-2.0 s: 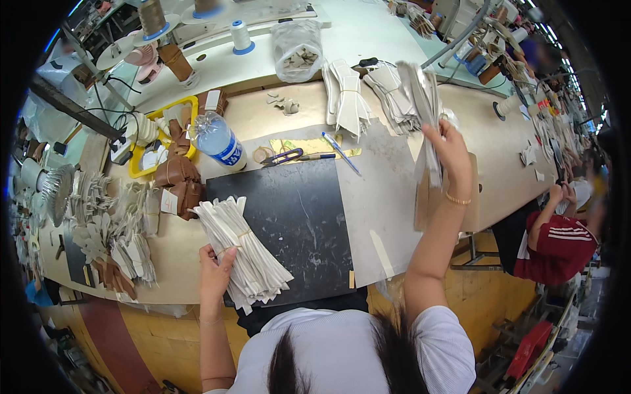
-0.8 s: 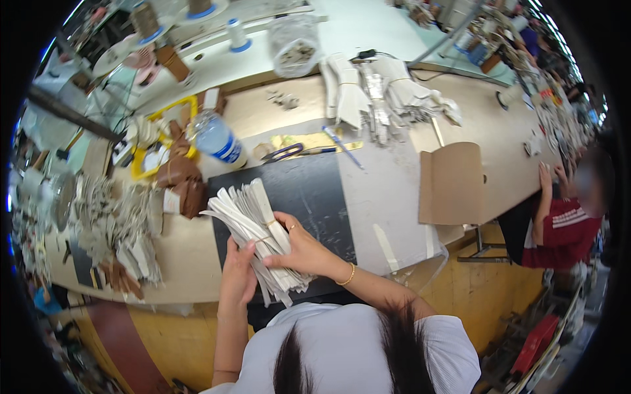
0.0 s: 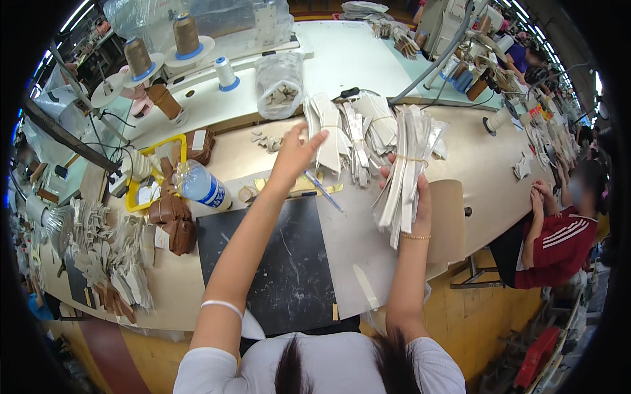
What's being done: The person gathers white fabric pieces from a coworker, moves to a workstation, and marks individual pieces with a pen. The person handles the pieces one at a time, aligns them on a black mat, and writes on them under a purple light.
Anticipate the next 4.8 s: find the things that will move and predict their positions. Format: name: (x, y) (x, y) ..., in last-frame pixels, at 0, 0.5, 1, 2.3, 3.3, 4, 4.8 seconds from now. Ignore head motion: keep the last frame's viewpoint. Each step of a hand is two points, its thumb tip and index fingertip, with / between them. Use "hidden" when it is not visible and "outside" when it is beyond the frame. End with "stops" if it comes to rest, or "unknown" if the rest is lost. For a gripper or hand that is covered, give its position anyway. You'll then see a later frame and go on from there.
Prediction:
banded bundle of narrow white fabric strips: (406, 169) (408, 160) (399, 163) (320, 138) stops
banded bundle of wide white fabric pieces: (328, 133) (323, 136) (330, 135) (233, 299) (253, 286) (254, 280) (251, 278)
thin silver marking pen: (331, 199) (331, 199) (331, 199) (331, 199) (287, 212) (296, 210) hidden
left hand: (326, 136)/(306, 132) (337, 127)/(315, 125) (338, 122)/(311, 120) (231, 298)/(231, 260) (261, 296)/(263, 257) (271, 294)/(268, 243) (123, 194)/(123, 185)
right hand: (424, 176)/(394, 157) (431, 170)/(395, 148) (418, 170)/(385, 153) (309, 144)/(316, 126) (279, 202)/(286, 194) (284, 192)/(280, 189) (289, 166)/(287, 160)

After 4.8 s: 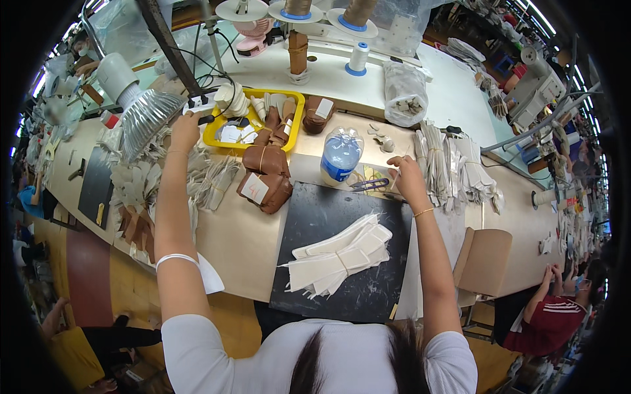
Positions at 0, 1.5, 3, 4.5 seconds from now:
banded bundle of wide white fabric pieces: (337, 258) (337, 258) (276, 264) (216, 246)
stack of wide white fabric pieces: hidden (346, 244) (325, 247) (329, 233)
silver UV lamp: (148, 118) (170, 113) (144, 130) (144, 130)
left hand: (197, 124)/(199, 115) (198, 120)/(191, 107) (248, 250)/(311, 242) (309, 284)/(300, 254)
right hand: (390, 171)/(390, 164) (406, 154)/(408, 155) (346, 265)/(346, 244) (342, 261)/(332, 230)

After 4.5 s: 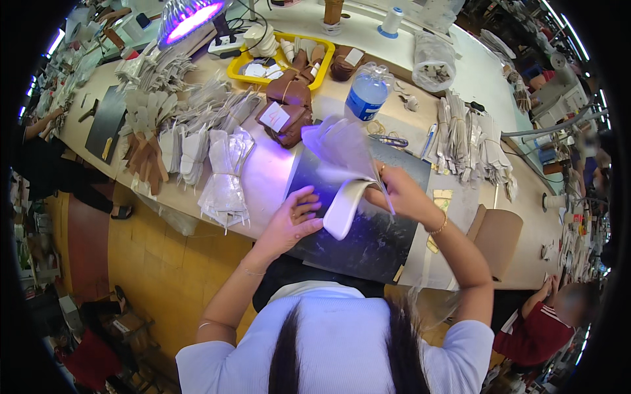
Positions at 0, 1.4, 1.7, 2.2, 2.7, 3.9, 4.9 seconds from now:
stack of wide white fabric pieces: (347, 177) (342, 178) (339, 182) (344, 188) (355, 214) (346, 210) (346, 210)
thin silver marking pen: (385, 192) (397, 211) (405, 206) (410, 206) (437, 236) (400, 224) (391, 232)
yellow slotted card template: (440, 212) (440, 212) (440, 212) (440, 212) (436, 215) (356, 201) (371, 221)
left hand: (321, 221)/(315, 192) (333, 202)/(333, 163) (336, 203)/(331, 171) (341, 208)/(339, 182) (351, 228)/(358, 193) (363, 283)/(368, 249) (368, 225)/(368, 213)
right hand: (360, 200)/(352, 168) (379, 198)/(388, 171) (397, 186)/(406, 169) (402, 188)/(406, 172) (430, 226)/(440, 228) (381, 222)/(390, 208) (377, 228)/(376, 212)

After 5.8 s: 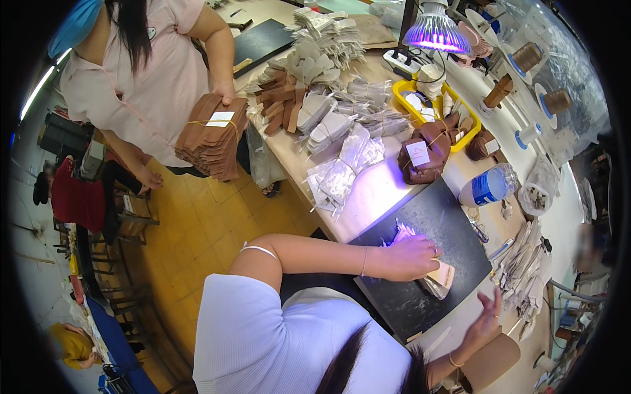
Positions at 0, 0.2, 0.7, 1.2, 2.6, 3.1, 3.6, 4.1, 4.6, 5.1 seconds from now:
thin silver marking pen: (458, 303) (462, 304) (473, 306) (452, 321) (444, 317) (447, 315) (446, 311) (443, 304) (440, 298) (452, 296)
yellow slotted card template: (440, 273) (437, 273) (432, 265) (437, 277) (439, 279) (439, 277) (439, 277) (440, 279) (432, 233) (411, 190)
left hand: (423, 274)/(428, 267) (420, 277)/(426, 268) (407, 265)/(420, 256) (413, 275)/(424, 269) (420, 282)/(429, 275) (421, 284)/(429, 277) (421, 283)/(430, 277) (421, 284)/(429, 276) (408, 239)/(414, 226) (386, 198)/(390, 184)
right hand: (491, 302)/(496, 288) (536, 354)/(539, 344) (478, 303)/(471, 296) (454, 301)/(452, 292) (448, 291)/(444, 289) (447, 290)/(442, 296) (445, 285)/(444, 292) (436, 297)/(439, 306) (428, 287)/(445, 276) (437, 278)/(447, 279)

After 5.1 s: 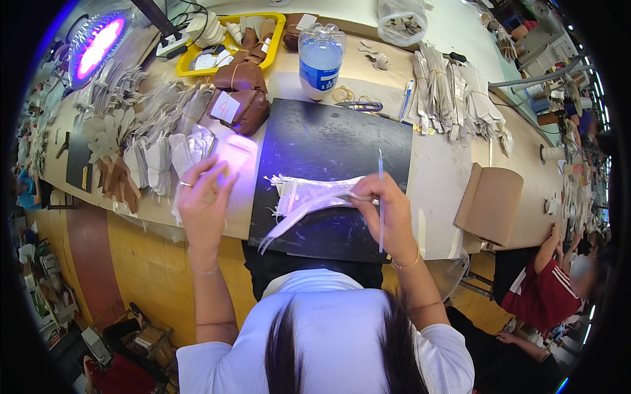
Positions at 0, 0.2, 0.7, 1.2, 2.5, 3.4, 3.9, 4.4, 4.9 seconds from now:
thin silver marking pen: (381, 200) (343, 150) (371, 164) (332, 141) (246, 83) (242, 92) (248, 88) (296, 77) (259, 107)
yellow slotted card template: (233, 156) (186, 151) (247, 158) (262, 163) (255, 138) (253, 142) (255, 138) (255, 139) (260, 142)
single white fabric piece: (311, 205) (287, 146) (274, 141) stops
left hand: (231, 177)/(222, 164) (190, 174)/(177, 160) (244, 180)/(235, 164) (261, 181)/(255, 166) (253, 149)/(243, 117) (255, 151)/(244, 118) (256, 149)/(244, 118) (256, 152)/(243, 119) (260, 156)/(248, 121)
right hand: (349, 197)/(358, 190) (315, 147)/(320, 141) (354, 141)/(351, 131) (297, 136)/(298, 135) (230, 96)/(241, 94) (230, 101)/(242, 99) (234, 101)/(243, 98) (261, 78)/(264, 80) (245, 110)/(248, 108)

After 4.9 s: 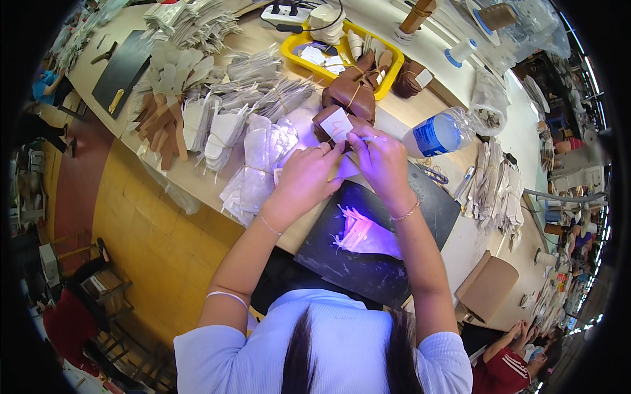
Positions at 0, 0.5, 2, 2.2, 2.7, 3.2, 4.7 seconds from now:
thin silver marking pen: (367, 140) (365, 135) (361, 127) (361, 126) (362, 125) (361, 131) (369, 121)

